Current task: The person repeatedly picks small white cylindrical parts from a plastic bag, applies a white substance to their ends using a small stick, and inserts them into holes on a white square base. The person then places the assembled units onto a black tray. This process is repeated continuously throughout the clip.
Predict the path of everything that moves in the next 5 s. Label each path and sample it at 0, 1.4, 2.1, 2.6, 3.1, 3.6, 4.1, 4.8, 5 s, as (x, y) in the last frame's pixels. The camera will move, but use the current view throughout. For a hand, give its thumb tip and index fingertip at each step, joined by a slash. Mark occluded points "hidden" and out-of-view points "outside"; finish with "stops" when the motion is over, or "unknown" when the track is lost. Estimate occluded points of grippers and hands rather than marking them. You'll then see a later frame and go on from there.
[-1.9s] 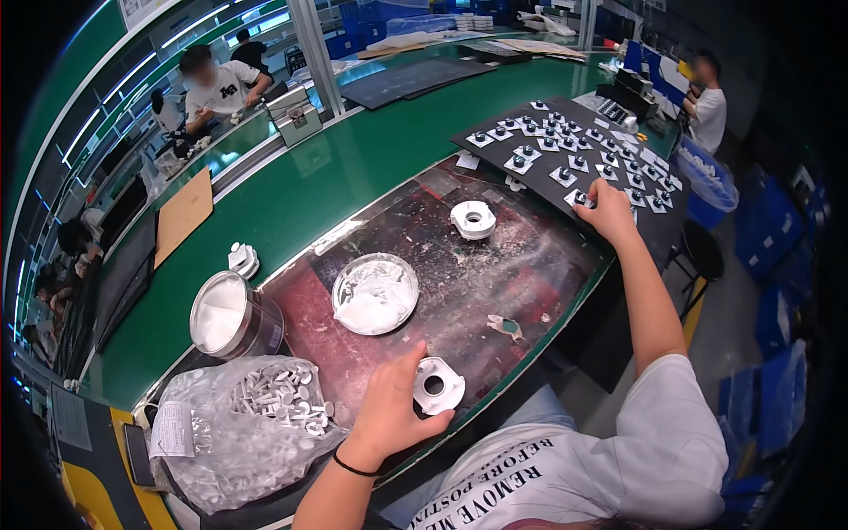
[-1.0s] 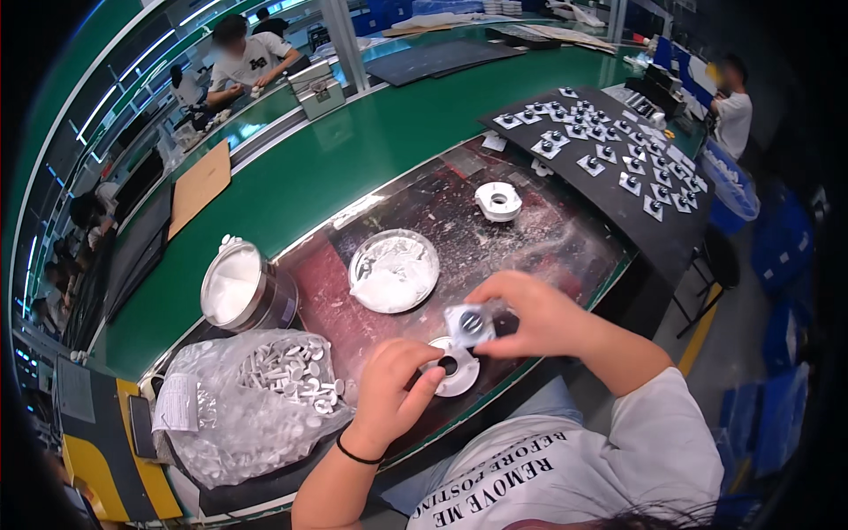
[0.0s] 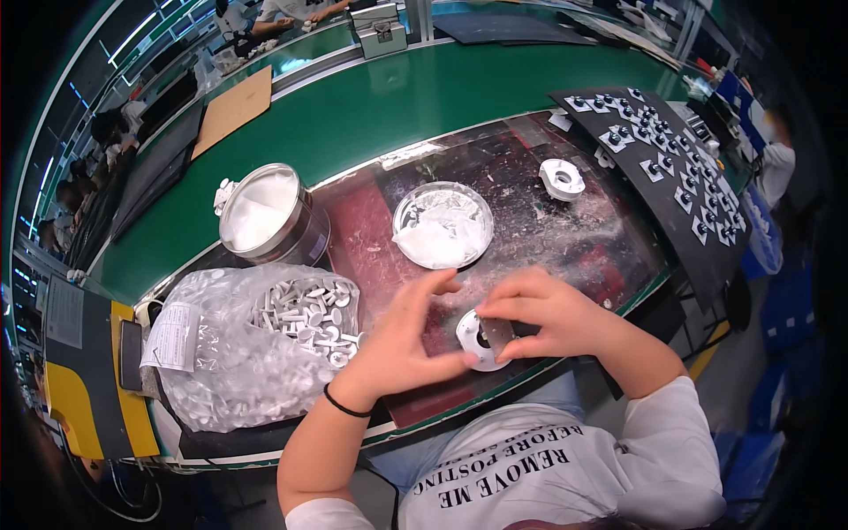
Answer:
white flat-headed plastic pin: hidden hidden hidden hidden hidden (359, 332) (445, 318) (482, 187) (467, 184)
left hand: (465, 355)/(449, 271) (487, 371)/(473, 273) (469, 359)/(458, 279) (390, 319)/(381, 295) (342, 330)/(337, 318) (357, 338)/(350, 325) (448, 336)/(442, 309) (411, 309)/(407, 282) (414, 309)/(411, 283)
right hand: (504, 358)/(482, 314) (500, 365)/(488, 341) (531, 358)/(524, 341) (500, 369)/(493, 355) (539, 342)/(536, 321) (566, 325)/(563, 318) (465, 320)/(451, 300) (497, 190)/(493, 181) (486, 188)/(480, 178)

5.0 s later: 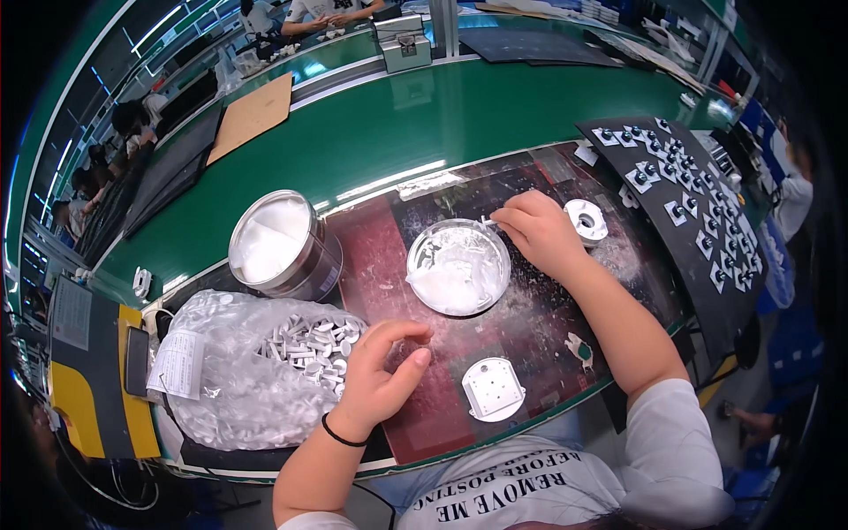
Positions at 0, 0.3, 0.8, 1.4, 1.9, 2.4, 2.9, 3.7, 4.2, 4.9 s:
white flat-headed plastic pin: (486, 221) (482, 222) (481, 223) (481, 222) (485, 223) (487, 219) (507, 206) (527, 207) (499, 357) (492, 372)
left hand: (423, 355)/(422, 329) (428, 357)/(427, 334) (431, 360)/(432, 338) stops
right hand: (506, 227)/(500, 216) (503, 228)/(492, 219) (502, 228)/(491, 220) (502, 226)/(492, 216) (501, 223)/(496, 216) (501, 221)/(493, 211) (517, 214)/(508, 205) (522, 226)/(513, 215) (498, 364)/(491, 348) (503, 370)/(493, 358)

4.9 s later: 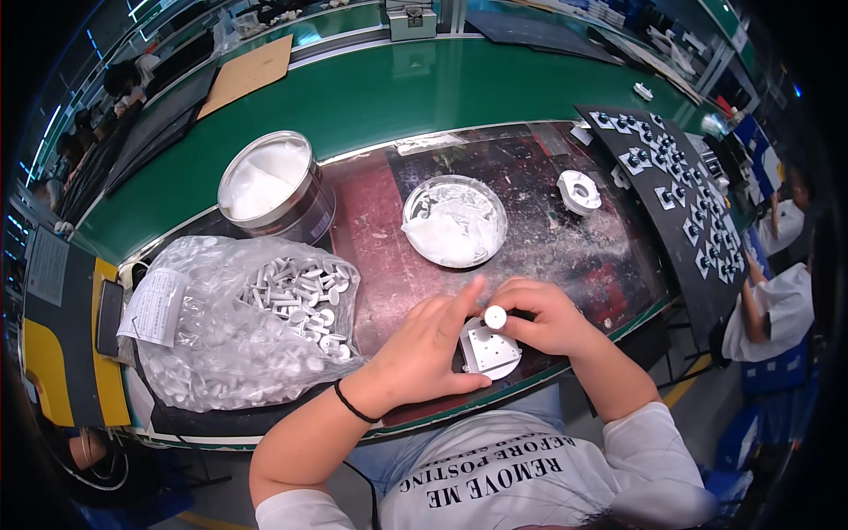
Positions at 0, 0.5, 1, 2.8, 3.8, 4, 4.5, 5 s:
white round plastic housing: (490, 351) (490, 347) (490, 347) (430, 89) stops
square metal plate with black knob: (492, 348) (491, 345) (491, 344) (422, 81) stops
white flat-headed plastic pin: (494, 318) (494, 315) (489, 318) (443, 66) stops
white round plastic housing: (579, 192) (579, 192) (579, 192) (575, 189) (487, 348) (495, 351) (490, 351) (488, 349)
square metal plate with black knob: (664, 196) (664, 196) (664, 196) (664, 196) (664, 196) (664, 196) (658, 195) (579, 222)
left hand: (479, 379)/(478, 271) (478, 381)/(473, 270) (476, 380)/(475, 271) (480, 358)/(497, 301) (478, 377)/(498, 303) (484, 381)/(504, 305) (479, 383)/(500, 305) (472, 361)/(476, 303)
right hand: (496, 327)/(487, 314) (533, 330)/(512, 305) (535, 322)/(516, 297) (558, 206)/(574, 173) (487, 299)/(482, 284) (598, 243)/(603, 227) (651, 202)/(670, 187) (583, 243)/(601, 209)

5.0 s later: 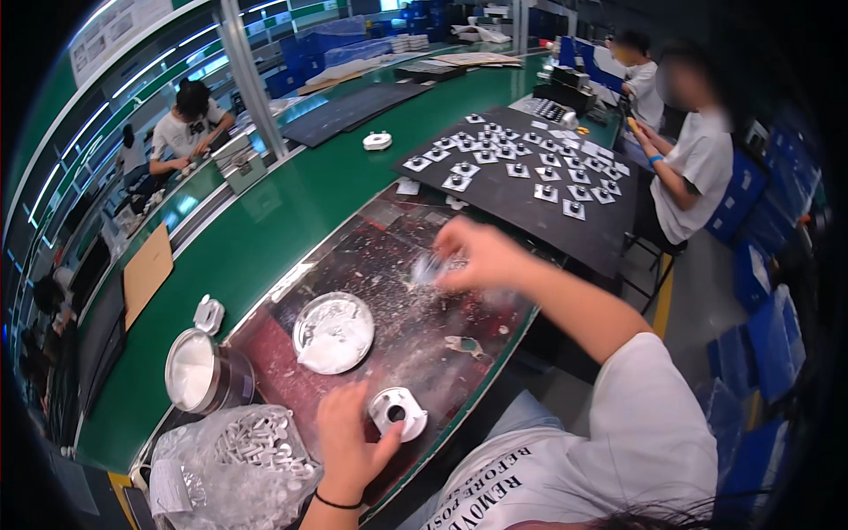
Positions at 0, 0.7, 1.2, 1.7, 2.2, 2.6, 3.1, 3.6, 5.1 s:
square metal plate with black knob: (431, 270) (362, 394) (355, 388) (399, 410) stops
left hand: (405, 426)/(371, 387) (342, 401)/(337, 395) (348, 403)/(332, 383) (419, 438)/(362, 365) (425, 433)/(363, 367) (427, 432)/(361, 368) (427, 429)/(362, 369) (430, 428)/(358, 370) (279, 433)/(283, 423)
right hand: (445, 283)/(448, 243) (382, 427)/(360, 378) (377, 401)/(355, 369) (425, 423)/(401, 398) (434, 419)/(406, 400) (430, 416)/(405, 397) (432, 409)/(403, 396) (430, 394)/(403, 374) (355, 224)/(347, 207)

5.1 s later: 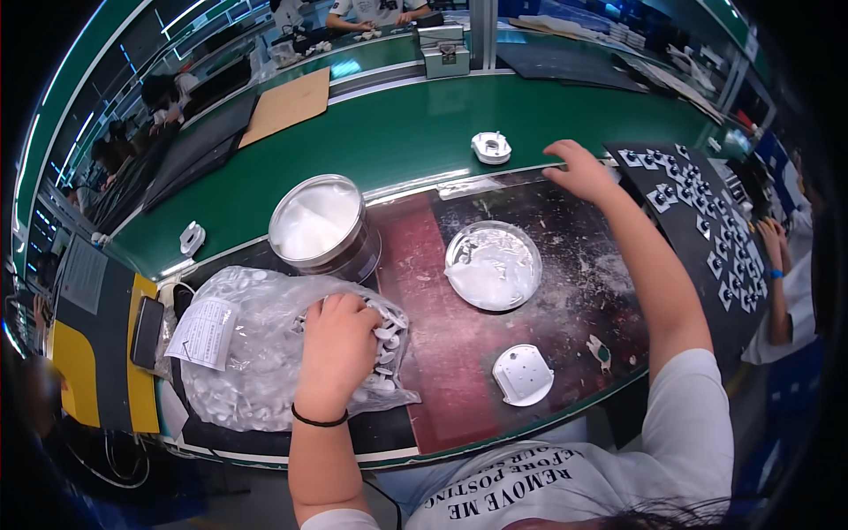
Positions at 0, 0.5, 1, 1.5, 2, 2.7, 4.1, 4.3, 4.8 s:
white flat-headed plastic pin: hidden hidden hidden (498, 382) (528, 258) stops
white round plastic housing: (490, 147) (484, 157) (590, 220) stops
left hand: (366, 333)/(377, 326) (374, 343)/(379, 334) (374, 331)/(371, 323) (489, 393)/(489, 379) (506, 422)/(496, 324) (502, 422)/(498, 329) stops
right hand: (548, 175)/(546, 154) (486, 179)/(482, 154) (587, 246)/(587, 212) (524, 372)/(504, 368) (535, 265)/(532, 256) stops

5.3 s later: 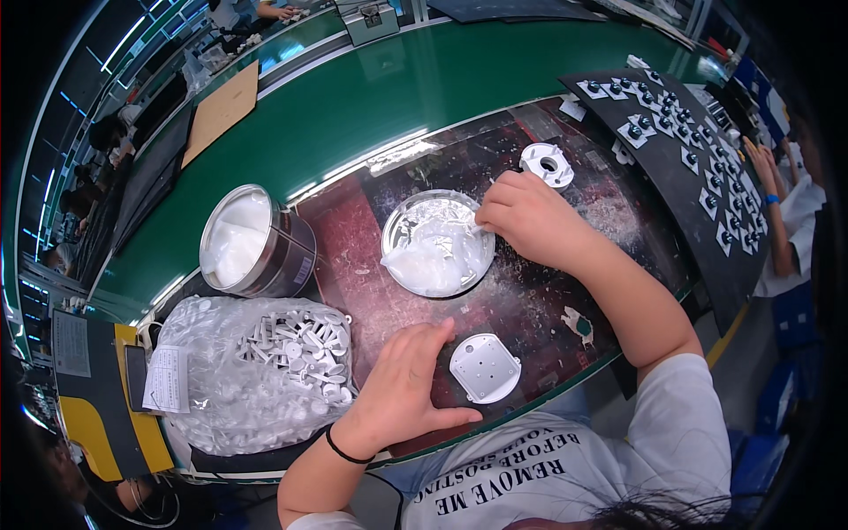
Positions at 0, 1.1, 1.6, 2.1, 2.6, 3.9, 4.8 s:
white round plastic housing: (485, 368) (485, 368) (487, 364) (469, 355) (469, 356) (460, 346) (411, 106)
square metal plate with black knob: (486, 368) (486, 368) (488, 364) (470, 356) (470, 356) (461, 348) (410, 95)
white flat-headed plastic pin: (473, 224) (468, 215) (462, 264) (459, 313) (462, 316) (443, 329) (417, 81)
left hand: (473, 414)/(454, 318) (485, 412)/(460, 321) (492, 401)/(458, 311) (478, 390)/(415, 296) (478, 390)/(414, 293) unknown
right hand: (489, 229)/(486, 221) (483, 225)/(478, 217) (470, 285)/(452, 279) (464, 333)/(451, 321) (468, 335)/(453, 321) (470, 316)/(450, 311) (426, 96)/(430, 96)

